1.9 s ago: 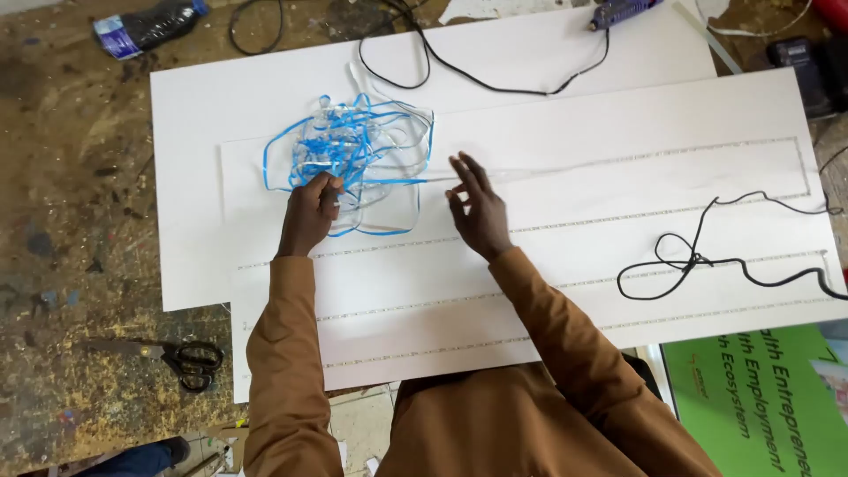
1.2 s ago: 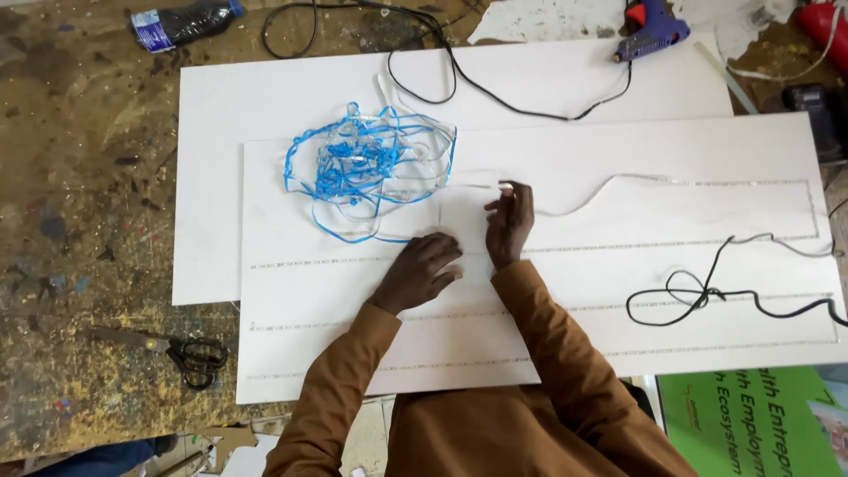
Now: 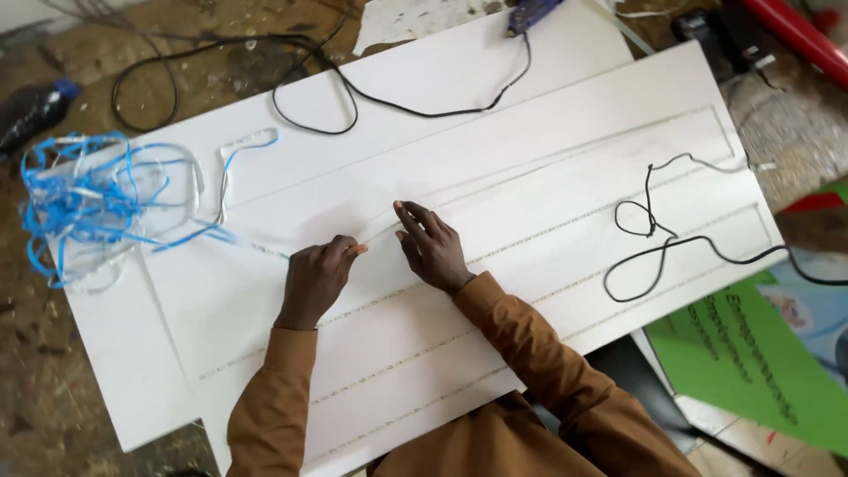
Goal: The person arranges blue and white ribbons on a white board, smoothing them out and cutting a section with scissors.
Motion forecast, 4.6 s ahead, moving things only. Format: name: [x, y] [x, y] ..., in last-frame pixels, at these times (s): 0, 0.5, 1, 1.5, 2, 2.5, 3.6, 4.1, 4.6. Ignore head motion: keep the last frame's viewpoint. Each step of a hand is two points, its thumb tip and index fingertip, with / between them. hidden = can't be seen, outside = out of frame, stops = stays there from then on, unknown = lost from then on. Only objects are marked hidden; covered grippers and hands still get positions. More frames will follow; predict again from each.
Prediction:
tangled blue and white ribbon: [86, 205] [77, 216] [75, 221] [75, 218] [78, 222] [79, 225] [84, 225] [85, 228] [63, 264]
left hand: [361, 249]/[352, 248] [338, 233]/[343, 231] [354, 261]/[359, 262] [308, 282]/[311, 276] [304, 275]/[308, 294] [293, 292]/[290, 286] [277, 284]/[282, 296] [173, 274]/[184, 271] [184, 266]/[162, 243]
right hand: [401, 231]/[392, 204] [372, 266]/[385, 228] [390, 246]/[400, 225] [399, 237]/[401, 226] [319, 269]/[319, 255] [313, 267]/[310, 261] [319, 271]/[313, 266] [335, 258]/[332, 253] [319, 269]/[311, 266]

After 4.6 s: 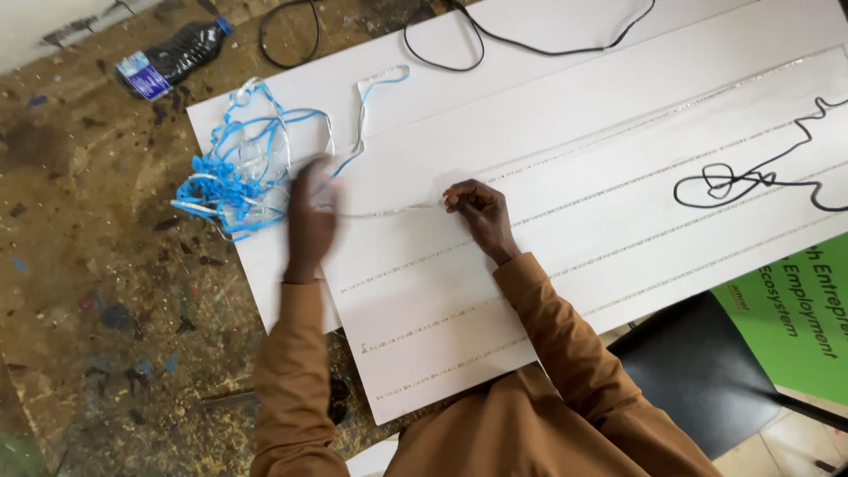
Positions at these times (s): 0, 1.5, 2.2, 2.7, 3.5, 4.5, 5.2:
left hand: [336, 185]/[325, 159] [390, 205]/[389, 214] [336, 216]/[343, 222] [338, 236]/[346, 228] [326, 225]/[326, 233] [329, 227]/[324, 235] [317, 233]/[304, 217]
right hand: [450, 197]/[444, 193] [453, 201]/[450, 172] [456, 205]/[442, 196] [439, 210]/[425, 204] [437, 214]/[424, 212] [373, 257]/[371, 218] [438, 226]/[443, 184]

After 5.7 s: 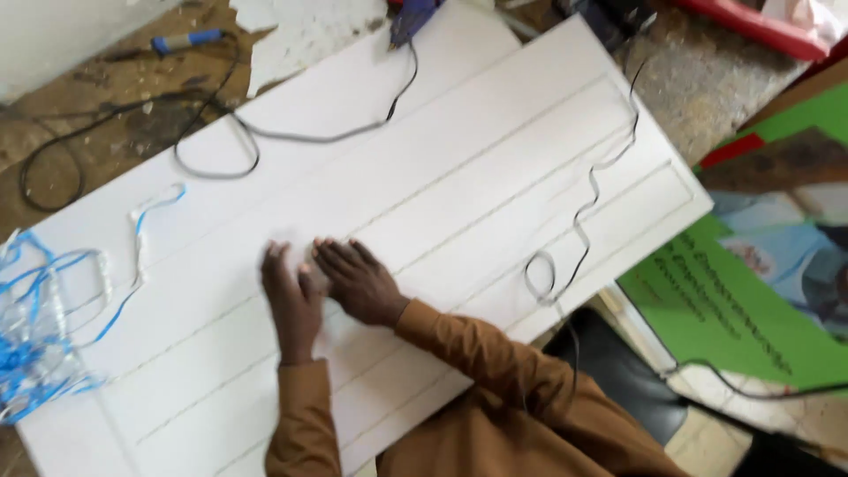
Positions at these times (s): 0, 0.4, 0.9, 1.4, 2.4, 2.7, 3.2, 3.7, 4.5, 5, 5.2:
tangled blue and white ribbon: [26, 331] [26, 331] [26, 331] [26, 331] [26, 331] [26, 331] [26, 331] [95, 303] [93, 322] [103, 316] [93, 311]
left hand: [298, 270]/[287, 246] [330, 241]/[299, 243] [333, 242]/[315, 221] [393, 212]/[355, 199] [394, 228]/[372, 208] [301, 310]/[275, 289] [180, 391]/[158, 388] [156, 374]/[158, 351] [143, 366]/[138, 382] outside [46, 375]/[35, 364]
right hand: [321, 293]/[312, 256] [412, 231]/[412, 188] [503, 164]/[509, 127] [554, 115]/[569, 82] [410, 230]/[416, 186] [349, 273]/[353, 230] [195, 377]/[180, 353] [184, 364]/[171, 355] [179, 368]/[165, 365] [175, 370]/[176, 362] [175, 368]/[179, 361]

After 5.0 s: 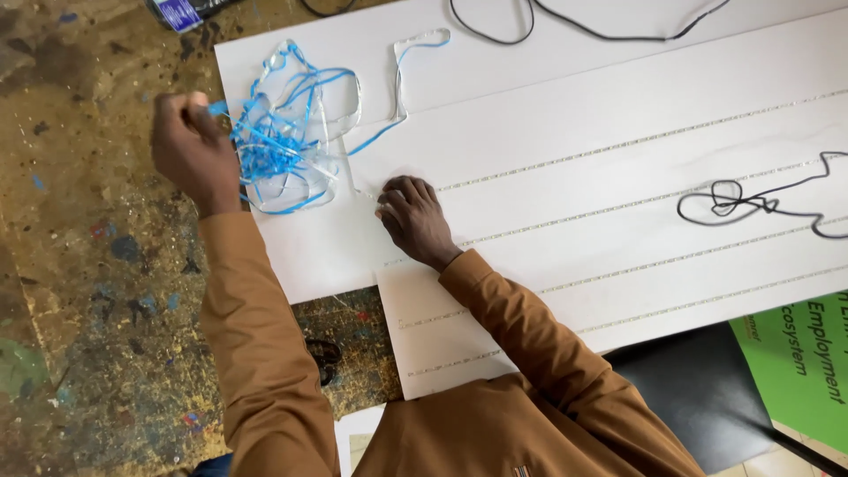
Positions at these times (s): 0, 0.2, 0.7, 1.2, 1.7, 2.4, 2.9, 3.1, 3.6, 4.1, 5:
left hand: [193, 96]/[201, 104] [308, 164]/[310, 149] [360, 205]/[360, 205] [357, 199]/[355, 215] [347, 198]/[345, 202] [389, 199]/[355, 178] [379, 198]/[360, 182] [381, 200]/[361, 187] [377, 203]/[372, 199] [379, 203]/[372, 201] [373, 205]/[377, 207]
right hand: [378, 211]/[382, 203] [379, 208]/[384, 203] [382, 208]/[378, 203] [371, 214]/[371, 208] [369, 203]/[370, 198] [367, 191]/[367, 184] [370, 187]/[366, 182] [372, 190]/[369, 187] [372, 189]/[368, 184] [376, 189]/[375, 185] [371, 177]/[371, 175]

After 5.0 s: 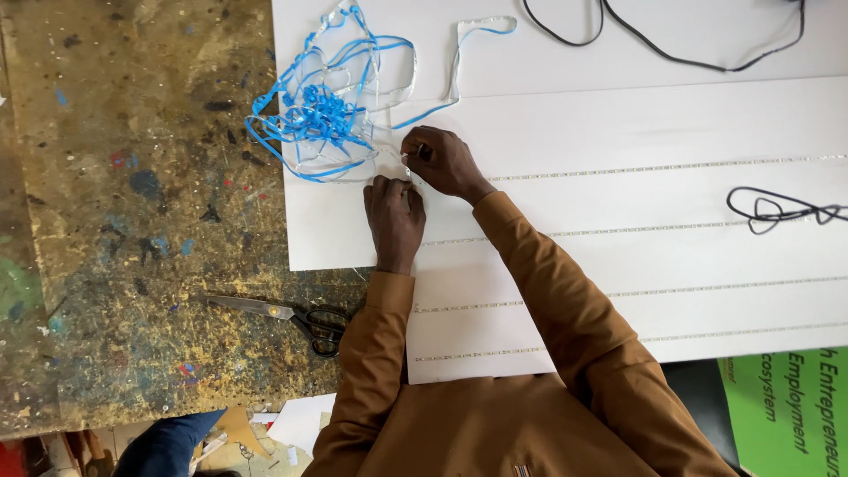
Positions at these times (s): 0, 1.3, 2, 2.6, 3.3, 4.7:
tangled blue and white ribbon: [321, 111] [322, 110] [345, 133] [366, 121] [585, 101] [585, 103]
left hand: [407, 187]/[411, 190] [403, 192]/[410, 185] [358, 119]/[344, 102] [374, 165]/[362, 142] [416, 147]/[415, 142] [412, 132]/[409, 125]
right hand: [410, 159]/[410, 156] [409, 144]/[406, 127] [422, 151]/[423, 144] [383, 157]/[369, 128] [552, 164]/[555, 142] [430, 112]/[423, 112]

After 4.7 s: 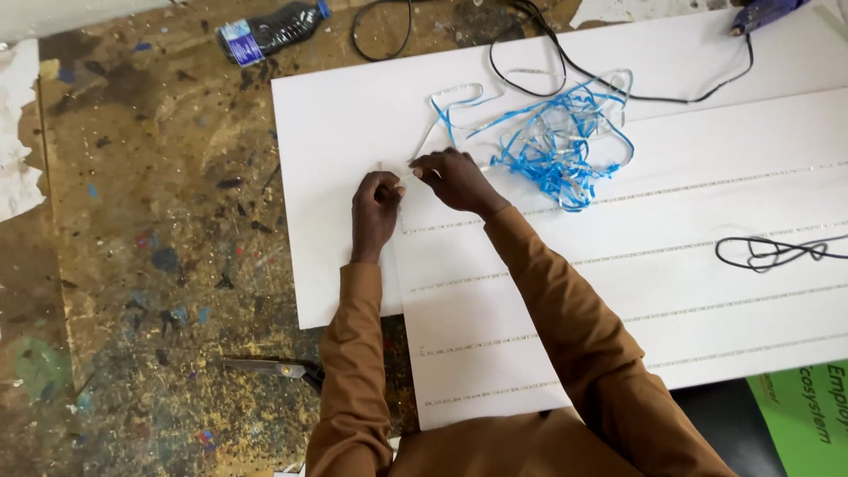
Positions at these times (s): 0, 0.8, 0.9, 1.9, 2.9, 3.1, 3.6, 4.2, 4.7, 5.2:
left hand: [402, 187]/[398, 182] [399, 188]/[400, 178] [402, 195]/[402, 177] [402, 187]/[398, 161] [396, 183]/[392, 168] [394, 183]/[399, 175] [395, 185]/[398, 182] [393, 180]/[401, 183] [389, 191]/[400, 188] [398, 184]/[395, 182]
right hand: [416, 168]/[410, 169] [417, 186]/[412, 180] [423, 186]/[417, 180] [425, 173]/[411, 164] [425, 169]/[413, 171] [424, 169]/[411, 175] [421, 171]/[414, 181] [419, 173]/[414, 184] [422, 175]/[416, 183] [427, 178]/[415, 178]

